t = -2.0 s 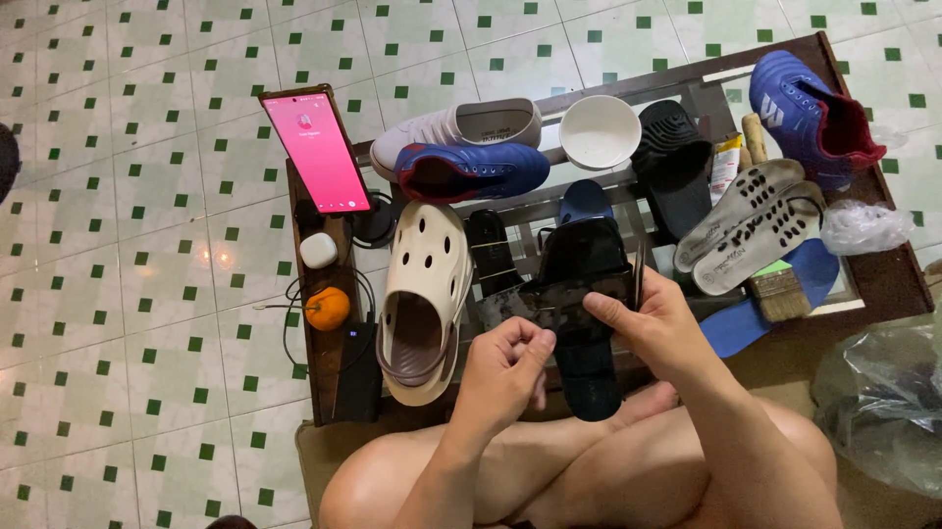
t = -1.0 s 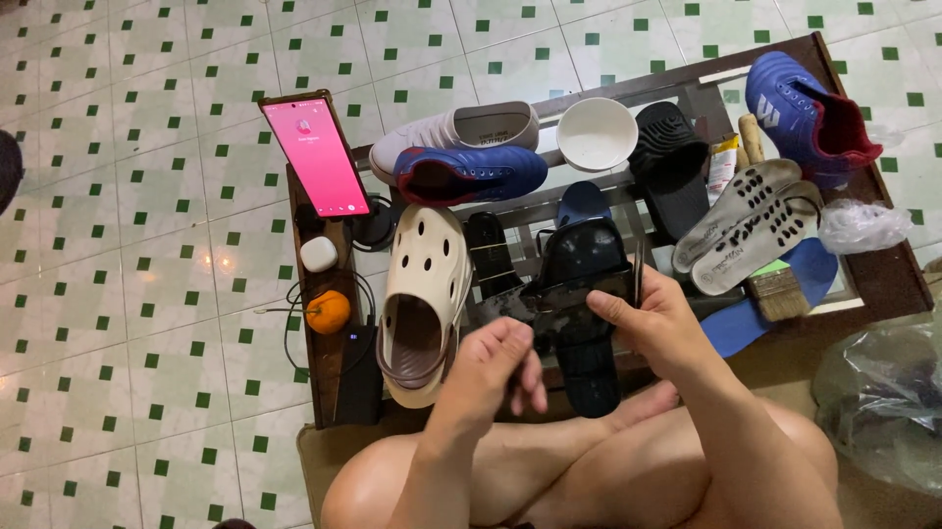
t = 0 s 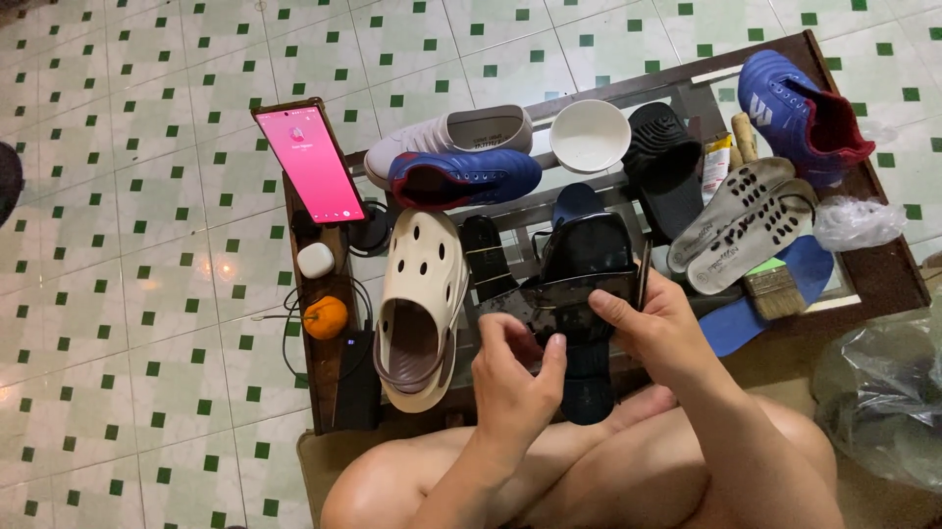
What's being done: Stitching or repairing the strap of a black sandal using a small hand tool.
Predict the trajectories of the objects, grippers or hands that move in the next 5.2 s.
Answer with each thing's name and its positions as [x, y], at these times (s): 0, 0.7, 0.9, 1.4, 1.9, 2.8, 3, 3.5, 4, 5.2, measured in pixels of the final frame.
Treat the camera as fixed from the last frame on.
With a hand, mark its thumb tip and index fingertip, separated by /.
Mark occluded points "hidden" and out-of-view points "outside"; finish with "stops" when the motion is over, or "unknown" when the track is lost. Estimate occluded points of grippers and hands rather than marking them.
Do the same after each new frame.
black sandal: [586, 312] [573, 323] [572, 322] [553, 324] [557, 340] [550, 339] [545, 340] [545, 339] [546, 341] [561, 340]
small metal hand tool: [643, 273] [631, 276] [630, 279] [637, 268] [573, 327] [554, 325] [545, 328] [545, 340] [546, 346] [584, 365]
black lace: hidden hidden hidden [598, 333] [586, 425] [582, 398] [577, 398] [564, 395] [569, 393] [581, 413]
left hand: [559, 339]/[524, 338] [551, 338]/[562, 334] [553, 336]/[516, 325] [528, 327]/[529, 320] [542, 344]/[544, 332] [531, 338]/[532, 329] [521, 332]/[523, 327] [518, 331]/[514, 334] [512, 340]/[510, 342] [554, 345]/[539, 328]
right hand: [595, 296]/[594, 282] [588, 301]/[582, 291] [586, 303]/[581, 295] [638, 283]/[640, 266] [616, 325]/[585, 314] [588, 331]/[571, 318] [578, 330]/[567, 323] [580, 339]/[562, 330] [589, 346]/[565, 336] [581, 321]/[581, 313]

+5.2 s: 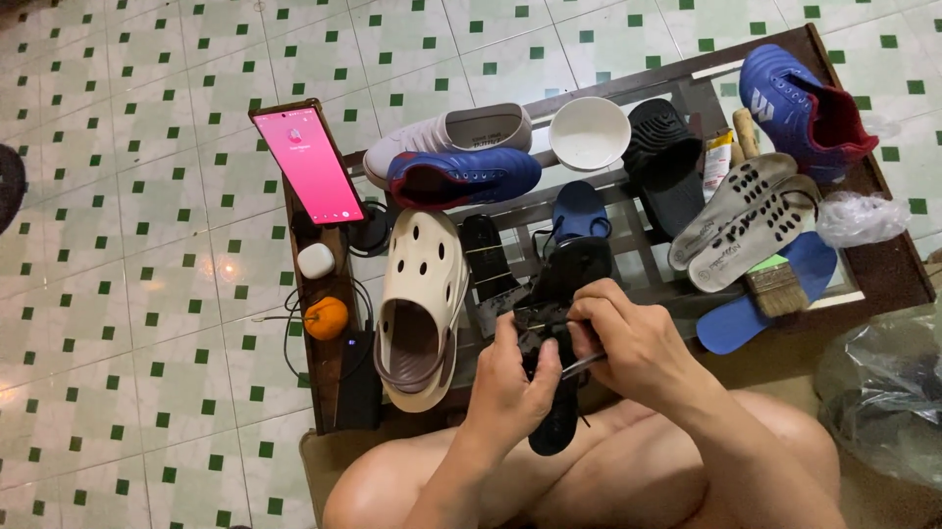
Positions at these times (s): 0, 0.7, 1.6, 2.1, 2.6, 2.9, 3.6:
black sandal: [559, 338] [560, 344] [546, 327] [545, 323] [548, 333] [553, 335] [558, 335]
small metal hand tool: [583, 363] [605, 403] hidden hidden hidden [593, 333] [560, 336]
black lace: [580, 411] [567, 366] [602, 339] [604, 335] [609, 332] [581, 373] [571, 375]
left hand: [553, 344]/[538, 327] [540, 338]/[527, 338] [516, 315]/[519, 305] [516, 310]/[516, 321] [518, 321]/[519, 308] [524, 323]/[525, 329] [531, 328]/[535, 330]
right hand: [580, 320]/[580, 311] [582, 354]/[576, 361] unknown

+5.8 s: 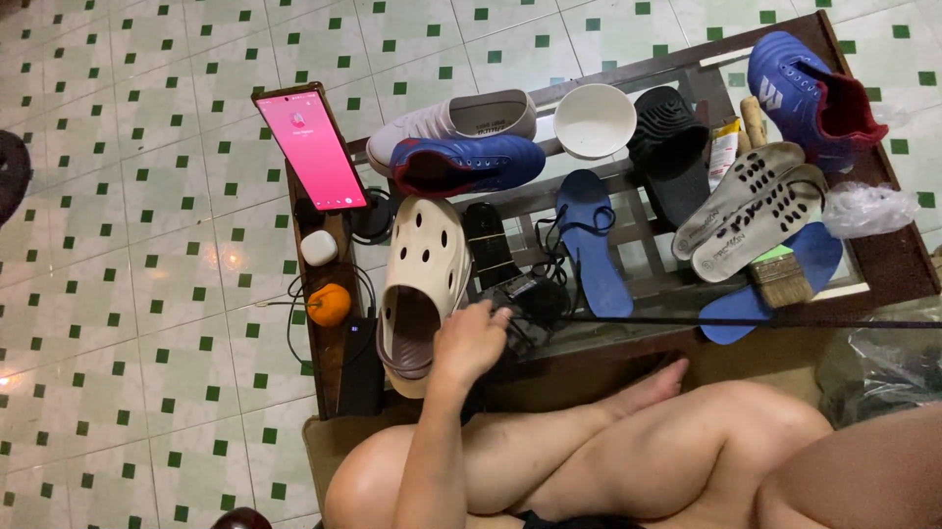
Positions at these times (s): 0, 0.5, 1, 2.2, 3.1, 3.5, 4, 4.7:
black sandal: [523, 316] [506, 334] [481, 322] [544, 330] [560, 323] [575, 368] [587, 378] [566, 306]
small metal hand tool: hidden hidden hidden [570, 328] [596, 324] [570, 316] [565, 342] [586, 435]
black lace: hidden hidden [725, 287] [621, 252] [620, 251] [615, 243] [623, 243] [638, 263]
left hand: [506, 309]/[488, 305] [483, 300]/[491, 297] [455, 293]/[465, 307] [516, 312]/[531, 303] [526, 312]/[537, 294] [568, 324]/[570, 341] [587, 334]/[591, 332] [552, 305]/[553, 309]

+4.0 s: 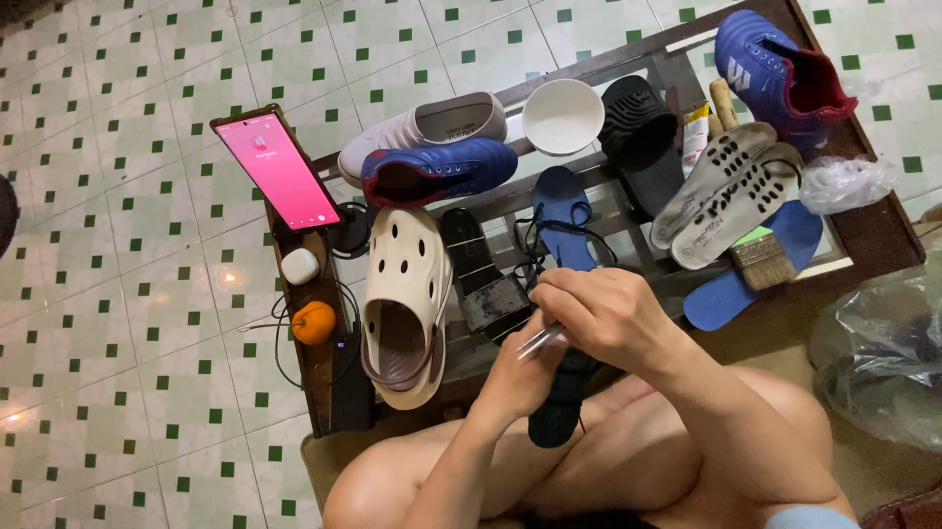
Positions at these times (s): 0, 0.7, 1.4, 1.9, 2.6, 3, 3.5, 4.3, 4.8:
black sandal: [567, 375] [547, 303] [538, 311] [543, 311] [551, 307] [552, 306] [553, 293] [562, 328] [615, 520]
small metal hand tool: [539, 342] [562, 434] [585, 348] [597, 301] [608, 283] [611, 282] [610, 293] [653, 299] [705, 465]
black lace: [589, 238] [603, 258] [591, 247] [593, 247] [595, 246] hidden hidden hidden outside
left hand: [566, 330]/[572, 327] [532, 303]/[535, 307] [514, 310]/[477, 283] [487, 311]/[509, 312] [508, 330]/[522, 330] [502, 322]/[509, 335] [531, 317]/[524, 330] [527, 337]/[531, 356] outside
right hand: [549, 296]/[538, 296] [565, 377]/[542, 373] [537, 316]/[528, 302] [548, 313]/[544, 303] [554, 303]/[552, 293] [556, 302]/[554, 293] [564, 292]/[563, 284] [610, 292]/[605, 238] [654, 471]/[642, 388]

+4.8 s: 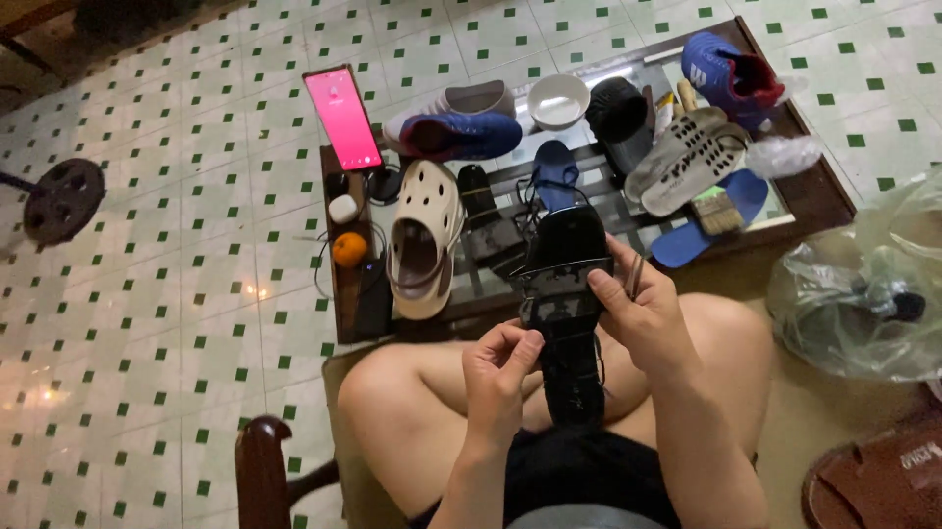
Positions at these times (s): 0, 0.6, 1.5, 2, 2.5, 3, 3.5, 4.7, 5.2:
black sandal: [567, 312] [603, 386] [605, 442] [595, 474] [590, 469] [578, 481] [564, 506] outside outside
small metal hand tool: [634, 278] [696, 364] [694, 418] [671, 446] [667, 446] [652, 444] [656, 412] [561, 520] [554, 521]
black lace: [599, 367] [588, 460] outside outside outside outside outside [525, 419] [520, 417]
left hand: [537, 332]/[537, 353] [573, 469]/[567, 492] outside [571, 500]/[547, 491] [556, 480]/[554, 494] [547, 489]/[545, 511] [529, 504]/[527, 524] outside outside
right hand: [596, 275]/[594, 233] [636, 344]/[634, 333] [639, 403]/[644, 385] [615, 430]/[627, 408] [612, 428]/[622, 409] [606, 439]/[604, 414] [638, 430]/[637, 405] [602, 519]/[573, 515] outside/[576, 518]

